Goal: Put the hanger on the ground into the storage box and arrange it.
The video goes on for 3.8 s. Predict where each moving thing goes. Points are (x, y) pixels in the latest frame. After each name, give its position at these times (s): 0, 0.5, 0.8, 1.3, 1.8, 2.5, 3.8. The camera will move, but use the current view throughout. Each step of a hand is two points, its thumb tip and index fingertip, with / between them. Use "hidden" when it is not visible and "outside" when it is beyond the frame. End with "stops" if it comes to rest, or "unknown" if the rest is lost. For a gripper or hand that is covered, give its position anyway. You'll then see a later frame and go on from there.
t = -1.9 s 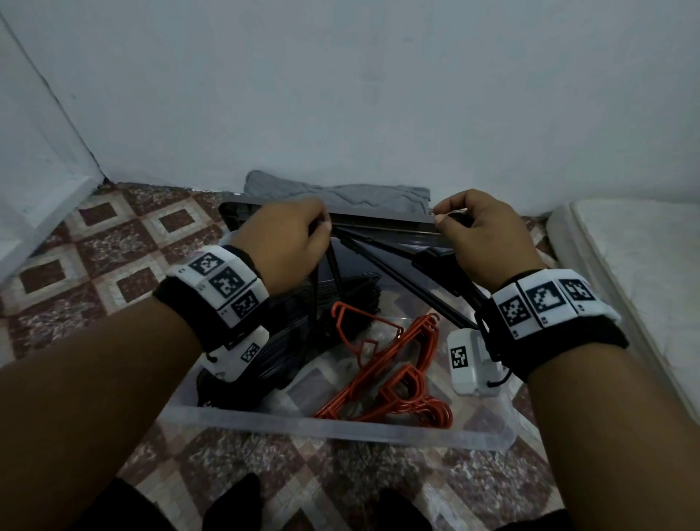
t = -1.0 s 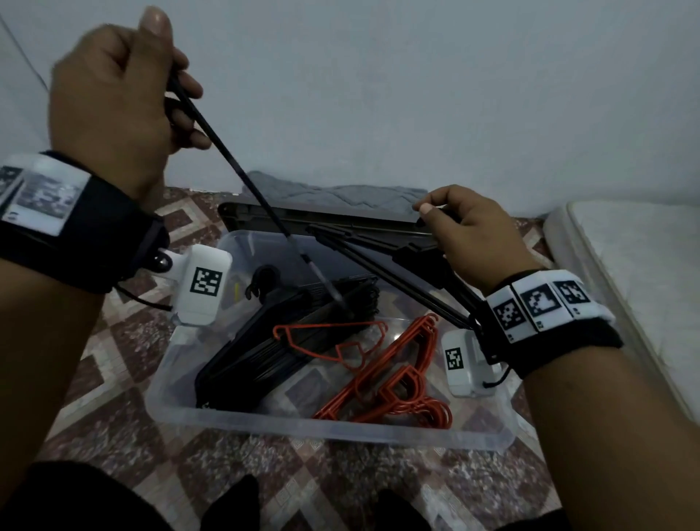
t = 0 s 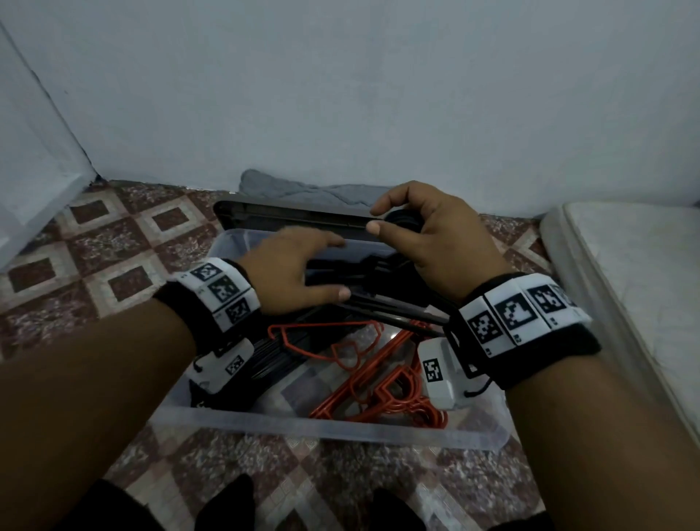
bunch of black hangers: (372, 285) (344, 200) (342, 150) (325, 263) (288, 297) (283, 299) (285, 314)
small red hanger: (327, 339) (327, 339) (327, 339) (327, 339) (327, 339) (306, 342) (315, 317)
left hand: (349, 290)/(345, 245) (284, 207)/(274, 204) (282, 190)/(271, 204) (275, 278)/(266, 271) (251, 314)/(235, 314) (247, 315)/(231, 320) (250, 326)/(231, 322)
right hand: (369, 221)/(378, 213) (428, 177)/(442, 161) (436, 175)/(430, 198) (380, 245)/(371, 255) (331, 279)/(328, 284) (306, 326)/(300, 322) (284, 309)/(297, 307)

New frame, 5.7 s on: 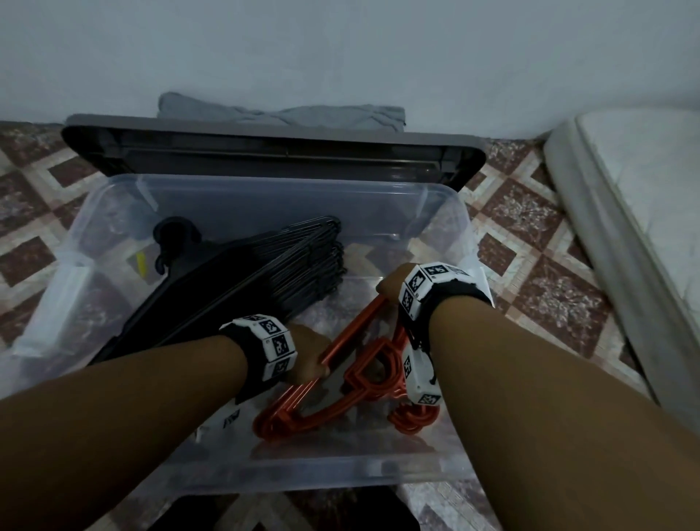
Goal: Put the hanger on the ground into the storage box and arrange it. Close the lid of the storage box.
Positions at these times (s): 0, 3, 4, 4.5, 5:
gray storage box lid: (276, 151) (272, 242) (272, 313) (290, 284) (285, 281)
left hand: (330, 365)/(326, 341) outside (60, 334)/(33, 336) (95, 274)/(66, 286) (96, 287)/(55, 294)
right hand: (392, 299)/(388, 287) (545, 252)/(527, 229) (472, 327)/(497, 314) (468, 276)/(501, 268) (469, 276)/(500, 268)

